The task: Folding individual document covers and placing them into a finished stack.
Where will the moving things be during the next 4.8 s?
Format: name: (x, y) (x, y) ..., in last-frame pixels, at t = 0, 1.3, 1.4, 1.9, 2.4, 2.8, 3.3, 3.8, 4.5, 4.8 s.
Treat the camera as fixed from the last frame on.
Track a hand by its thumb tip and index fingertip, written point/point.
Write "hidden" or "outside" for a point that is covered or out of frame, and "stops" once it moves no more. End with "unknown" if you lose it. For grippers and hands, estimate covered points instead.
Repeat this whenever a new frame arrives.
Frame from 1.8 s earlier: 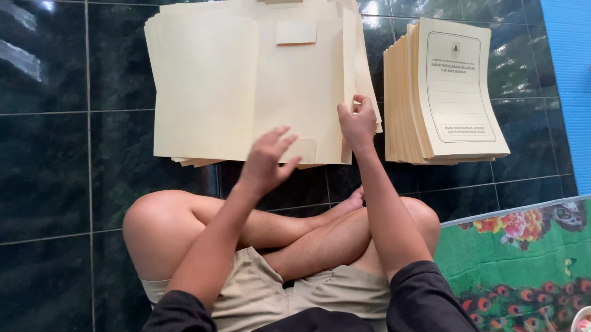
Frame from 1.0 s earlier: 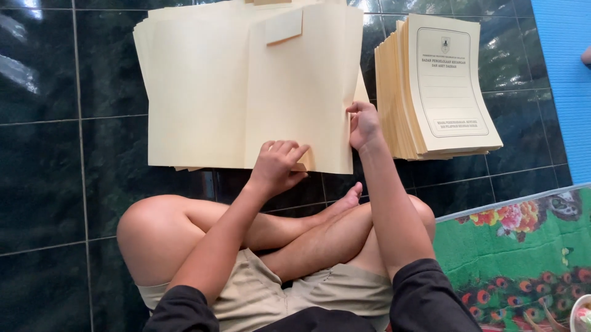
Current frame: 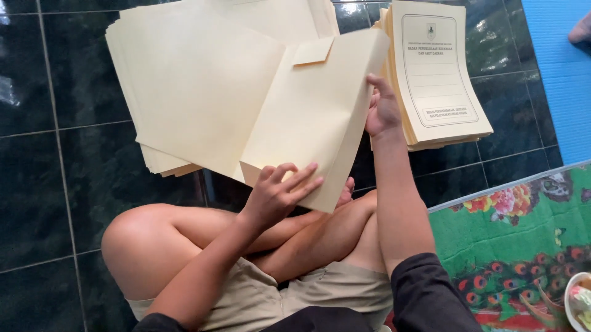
cream printed document folder: (259, 106) (231, 85) (232, 89) (231, 98) (237, 110) (236, 109) (235, 107) (234, 103) stops
left hand: (316, 191)/(324, 177) (278, 162)/(293, 135) (298, 171)/(298, 143) (284, 171)/(277, 145) (286, 177)/(280, 151) (284, 174)/(275, 147) (281, 174)/(273, 145) (277, 181)/(277, 146) (260, 168)/(261, 151) (275, 157)/(279, 140)
right hand: (373, 74)/(368, 80) (327, 123)/(329, 112) (337, 121)/(348, 100) (284, 112)/(287, 95) (253, 84)/(266, 64) (249, 86)/(257, 33) (247, 86)/(253, 38) (272, 127)/(282, 94) (342, 152)/(343, 124) (353, 124)/(346, 120)

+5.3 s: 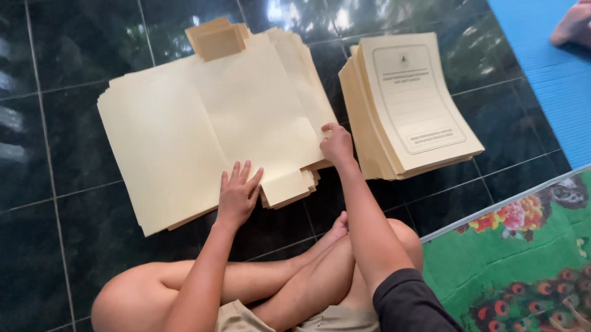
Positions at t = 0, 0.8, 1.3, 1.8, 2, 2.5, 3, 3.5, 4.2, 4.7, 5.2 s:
cream printed document folder: (214, 134) (201, 135) stops
cream printed document folder: (416, 101) (416, 101) (416, 101) (409, 108) (404, 106) (302, 116) (272, 133) (273, 135) (258, 137) (263, 130) (223, 146)
left hand: (260, 185)/(264, 170) (310, 217)/(311, 204) (395, 155)/(387, 174) (407, 156)/(399, 173) (386, 155)/(387, 163) (276, 190)/(271, 174) (258, 200)/(242, 188) (272, 215)/(232, 188) (299, 246)/(304, 235) (298, 224)/(291, 201) (276, 206)/(264, 179)
right hand: (326, 140)/(323, 131) (375, 128)/(388, 116) (454, 132)/(452, 127) (442, 113)/(439, 111) (438, 111)/(438, 109) (369, 134)/(385, 126) (314, 173)/(327, 151) (309, 165)/(322, 149) (266, 172)/(268, 177) (297, 151)/(298, 156) (269, 194)/(265, 178)

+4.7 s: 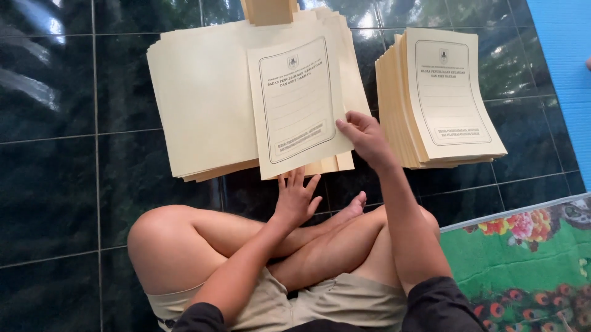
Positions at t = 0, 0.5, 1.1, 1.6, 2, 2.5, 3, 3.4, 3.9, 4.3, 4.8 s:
cream printed document folder: (297, 106) (258, 114) (262, 119) (257, 120) (256, 118) (249, 116) (260, 117) (269, 120) (261, 128) (255, 132) (252, 130)
left hand: (319, 199)/(317, 176) (304, 177)/(297, 148) (315, 187)/(314, 168) (297, 182)/(299, 155) (313, 189)/(300, 155) (316, 178)/(311, 149) (314, 187)/(333, 175) (319, 206)/(340, 194) (326, 200)/(328, 168) (301, 184)/(296, 157) (301, 186)/(296, 159)
right hand: (341, 123)/(340, 128) (306, 160)/(303, 145) (338, 150)/(346, 138) (336, 151)/(347, 137) (345, 147)/(351, 135) (349, 143)/(342, 127) (359, 130)/(351, 120) (376, 111)/(367, 109) (359, 139)/(367, 120) (306, 142)/(309, 125) (286, 124)/(293, 101)

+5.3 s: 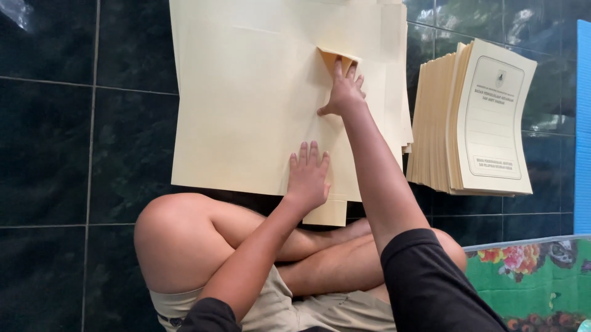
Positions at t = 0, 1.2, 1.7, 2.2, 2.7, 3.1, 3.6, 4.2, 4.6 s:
cream printed document folder: (286, 115) (287, 115) (284, 110) (282, 99) (259, 78) (243, 83) stops
cream printed document folder: (495, 118) (495, 118) (495, 118) (495, 118) (495, 118) (495, 118) (489, 136) (462, 132) (364, 112)
left hand: (326, 183)/(324, 152) (327, 184)/(324, 151) (300, 205)/(319, 155) (315, 171)/(326, 143) (307, 163)/(313, 149) (422, 175)/(417, 177) (460, 176)/(442, 180) (427, 164)/(426, 146) (317, 179)/(311, 159)
right hand: (321, 114)/(341, 58) (319, 110)/(357, 58) (329, 165)/(348, 116) (374, 172)/(385, 126) (366, 158)/(383, 139) (509, 142)/(510, 141) (537, 161)/(525, 162) (490, 144)/(502, 149) (408, 152)/(420, 147)

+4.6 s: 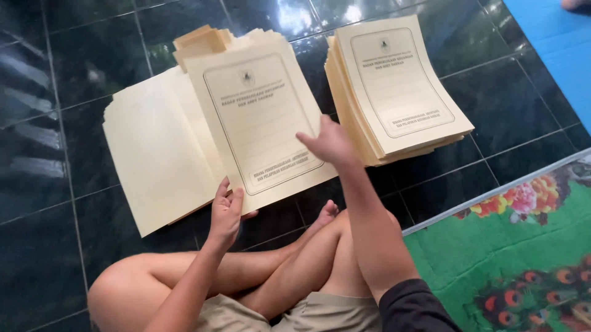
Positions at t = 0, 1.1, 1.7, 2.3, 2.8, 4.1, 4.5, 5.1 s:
cream printed document folder: (261, 122) (240, 126) (224, 139) (212, 144) (211, 146) (227, 155) (232, 156) (228, 160)
left hand: (239, 190)/(233, 176) (265, 206)/(230, 175) (234, 196)/(280, 207) (263, 194)/(249, 172) (264, 209)/(251, 176) (270, 204)/(259, 180) (273, 204)/(262, 181) (275, 206)/(262, 181)
right hand: (297, 137)/(319, 128) (268, 126)/(253, 137) (260, 197)/(261, 170) (276, 204)/(278, 198) (281, 213)/(278, 200) (217, 139)/(231, 116) (204, 129)/(230, 104) (217, 136)/(223, 95)

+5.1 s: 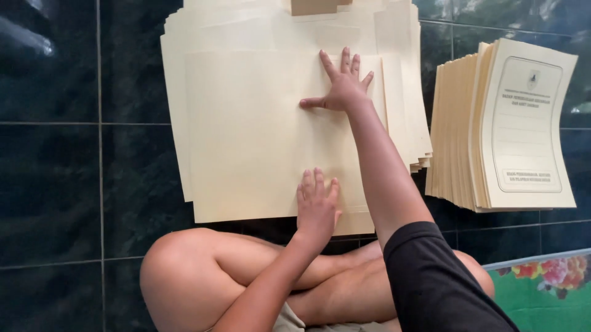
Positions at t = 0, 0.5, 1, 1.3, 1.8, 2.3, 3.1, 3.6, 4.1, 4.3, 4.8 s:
cream printed document folder: (295, 135) (300, 126) (298, 124) (298, 129) (298, 127) (304, 123) (314, 143) (324, 158) (292, 115) (283, 98) (282, 100)
left hand: (336, 212)/(332, 179) (336, 205)/(333, 172) (347, 211)/(333, 172) (341, 223)/(332, 173) (340, 228)/(334, 174) (353, 221)/(338, 175) (359, 226)/(392, 216) (355, 255)/(391, 254) (368, 228)/(372, 189) (347, 223)/(345, 177) (324, 206)/(302, 206)
right hand: (300, 107)/(323, 53) (352, 122)/(376, 103) (384, 168)/(407, 146) (383, 167)/(403, 156) (378, 170)/(399, 156) (411, 158)/(409, 145) (406, 177)/(394, 148) (459, 132)/(435, 128) (413, 170)/(421, 155) (404, 147)/(414, 138) (398, 144)/(401, 153)

